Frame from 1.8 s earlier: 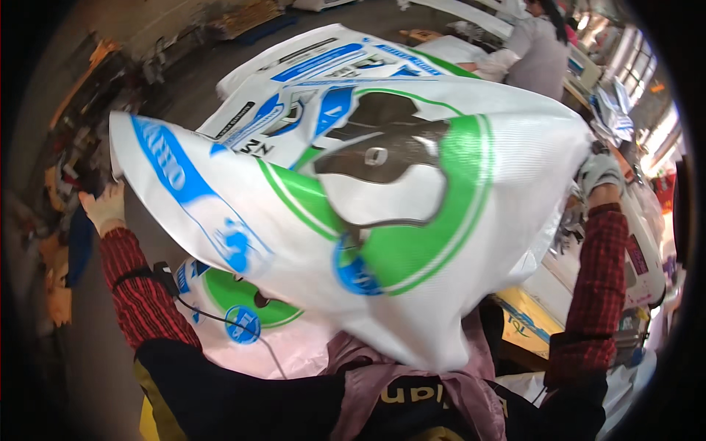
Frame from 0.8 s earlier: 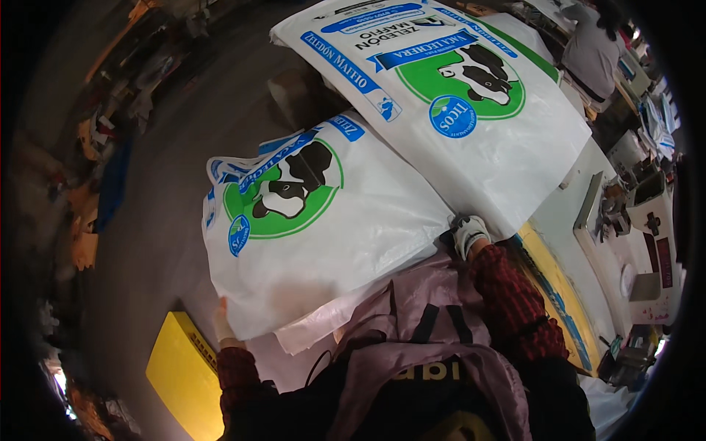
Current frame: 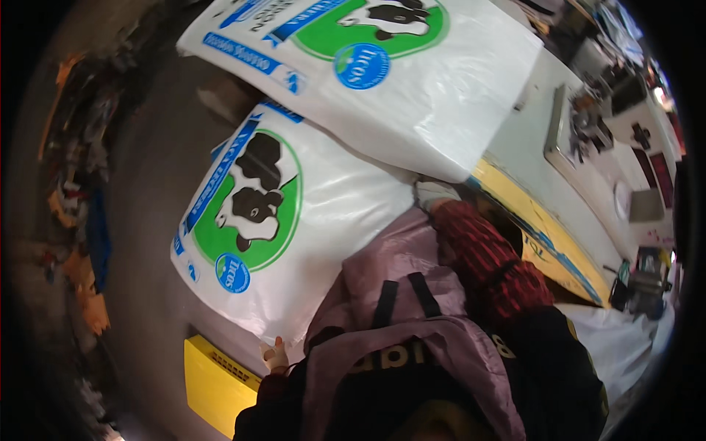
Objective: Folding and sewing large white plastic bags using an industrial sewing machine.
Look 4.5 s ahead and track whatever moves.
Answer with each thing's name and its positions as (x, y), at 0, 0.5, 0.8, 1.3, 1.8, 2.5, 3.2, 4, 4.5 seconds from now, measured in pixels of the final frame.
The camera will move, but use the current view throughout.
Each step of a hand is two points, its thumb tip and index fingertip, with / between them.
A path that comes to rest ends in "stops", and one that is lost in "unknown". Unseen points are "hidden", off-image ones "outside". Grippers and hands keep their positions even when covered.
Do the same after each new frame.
white woven bag with cow print: (292, 226) (317, 227) stops
white woven bag with cow print: (375, 61) (375, 61) (379, 49) (377, 40) (386, 39) (472, 113) (466, 115) (476, 93) (503, 118)
left hand: (278, 335)/(266, 339) (319, 193)/(310, 181) (474, 107)/(466, 78) (432, 34)/(426, 41) (474, 64)/(441, 56) (594, 90)/(602, 80) (538, 92)/(528, 80) (523, 195)/(501, 157) (510, 339)/(505, 331)
right hand: (421, 181)/(425, 179) (424, 188)/(427, 185) (437, 210)/(440, 210) (517, 93)/(533, 96) (508, 70)/(509, 71) (533, 227)/(541, 213) (544, 196)/(545, 188) (539, 191)/(544, 180) (529, 207)/(544, 184)

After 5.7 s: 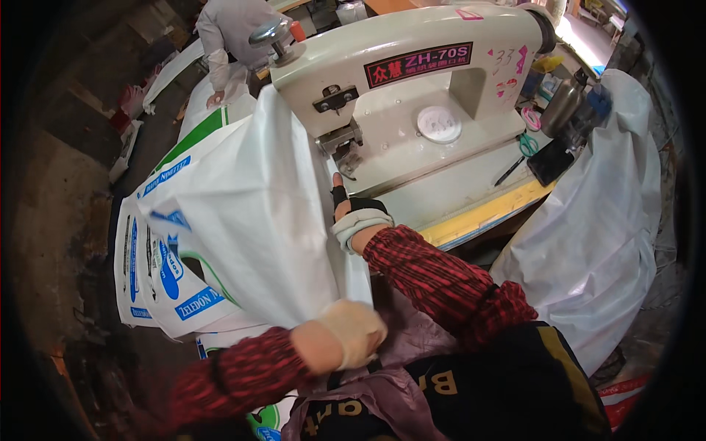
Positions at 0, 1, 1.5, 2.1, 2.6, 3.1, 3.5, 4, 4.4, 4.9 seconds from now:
white woven bag with cow print: (259, 220) (226, 216) (201, 197) (154, 282) (160, 318) (153, 361) (209, 374) (230, 407) (250, 403) (245, 390)
left hand: (368, 351)/(360, 344) (379, 307)/(372, 299) (288, 196)/(279, 192) (179, 353)/(173, 356) (211, 355)/(225, 353) (167, 388)/(168, 388) outside outside outside (336, 419)/(336, 421)
right hand: (342, 215)/(349, 199) (338, 224)/(338, 198) (358, 218)/(349, 207) (254, 295)/(209, 271) (222, 237)/(185, 219) (236, 1)/outside (215, 212)/(213, 202) (306, 318)/(303, 313) (315, 302)/(325, 296) (304, 297)/(309, 289)

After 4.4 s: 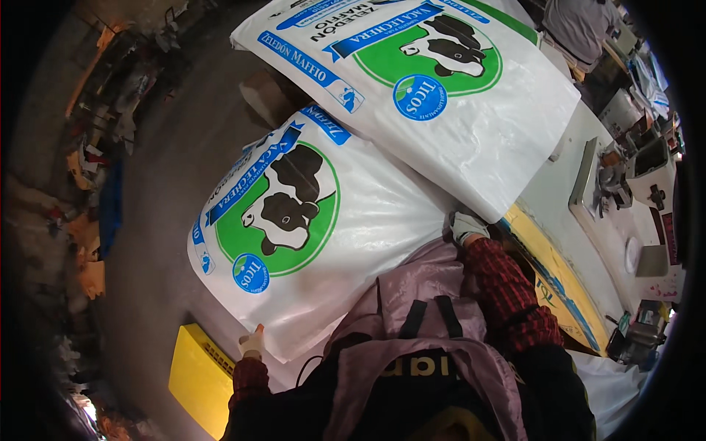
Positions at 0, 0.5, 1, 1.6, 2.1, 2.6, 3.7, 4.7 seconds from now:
white woven bag with cow print: (309, 226) (314, 213) (388, 283) stops
white woven bag with cow print: (425, 88) (425, 88) (445, 62) (445, 59) (461, 55) (511, 117) (527, 161) (557, 166)
left hand: (264, 331)/(257, 340) (307, 302)/(302, 303) (496, 135)/(495, 116) (451, 40)/(444, 44) (483, 20)/(479, 8) (591, 56)/(588, 46) (577, 128)/(571, 111) (530, 356)/(531, 343)
right hand: (451, 215)/(455, 219) (431, 196)/(435, 195) (429, 212)/(431, 208) (521, 122)/(531, 133) (551, 118)/(551, 113) (517, 221)/(519, 210) (538, 267)/(550, 239) (538, 237)/(541, 224)

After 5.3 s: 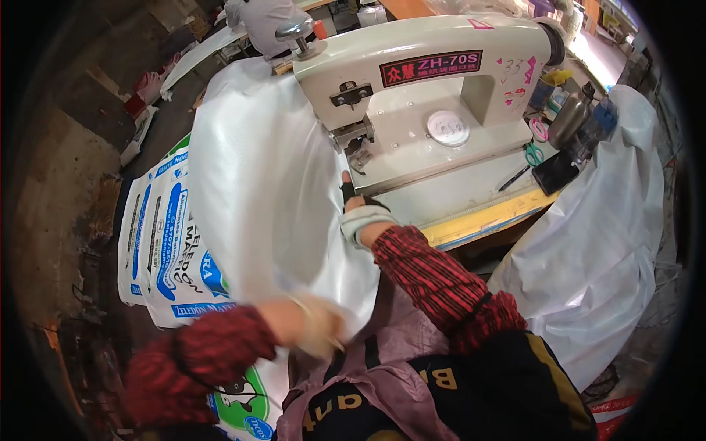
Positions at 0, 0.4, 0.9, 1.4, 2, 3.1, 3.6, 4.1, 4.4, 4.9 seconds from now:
white woven bag with cow print: (270, 209) (270, 216) (267, 204) (252, 185) (267, 218) (174, 215) (191, 257) (175, 370) (198, 387) (212, 390)
left hand: (325, 339)/(328, 327) (357, 373)/(355, 362) (369, 352)/(378, 340) (330, 283)/(322, 275) (374, 350)/(369, 344) (166, 238)/(150, 232) (252, 323)/(256, 318) (127, 407)/(126, 391) outside/(179, 433) (236, 436)/(236, 431)
right hand: (350, 221)/(349, 192) (354, 241)/(356, 209) (354, 238)/(356, 212) (349, 236)/(351, 212) (349, 230)/(360, 230) (305, 185)/(304, 150) (291, 176)/(295, 150) (266, 82)/(268, 64) (252, 204)/(250, 189) (244, 287)/(238, 275)

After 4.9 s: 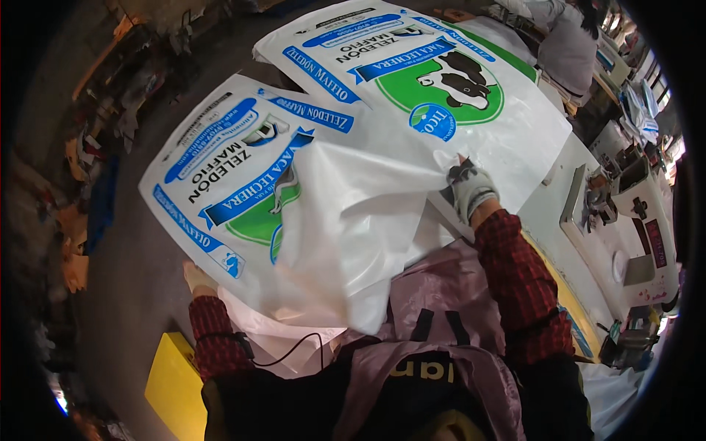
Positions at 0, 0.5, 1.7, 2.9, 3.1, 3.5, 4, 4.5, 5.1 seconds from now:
white woven bag with cow print: (298, 204) (309, 236) (424, 210) stops
white woven bag with cow print: (436, 88) (436, 88) (436, 88) (511, 93) (521, 95) (557, 96) (596, 176) (545, 210) (559, 162)
left hand: (202, 257)/(205, 251) (220, 298)/(225, 303) (366, 229)/(355, 221) (512, 119)/(499, 105) (528, 88)/(509, 73) (550, 26)/(541, 34) (609, 121)/(607, 114) (576, 192)/(574, 185) (560, 253)/(539, 245)
right hand: (458, 175)/(454, 161) (445, 209)/(440, 201) (448, 224)/(452, 222) (529, 144)/(532, 158) (538, 146)/(539, 156) (562, 161)/(566, 157) (546, 255)/(550, 244) (514, 309)/(514, 306) (544, 254)/(551, 240)

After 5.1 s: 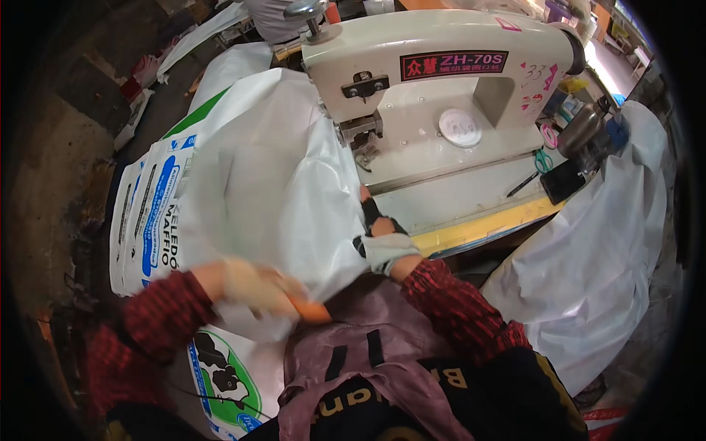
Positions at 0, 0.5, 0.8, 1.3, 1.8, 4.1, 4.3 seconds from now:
white woven bag with cow print: (259, 198) (253, 200) (263, 220) (258, 209) (240, 201) (208, 214) (191, 233)
left hand: (292, 319)/(292, 308) (255, 323)/(251, 318) (359, 381)/(357, 377) (366, 378)/(358, 370) (309, 329)/(287, 321) (200, 308)/(209, 307) (181, 344)/(178, 347)
right hand: (362, 244)/(362, 217) (364, 204)/(370, 184) (353, 258)/(352, 238) (358, 233)/(364, 222) (361, 266)/(359, 230) (379, 29)/outside outside

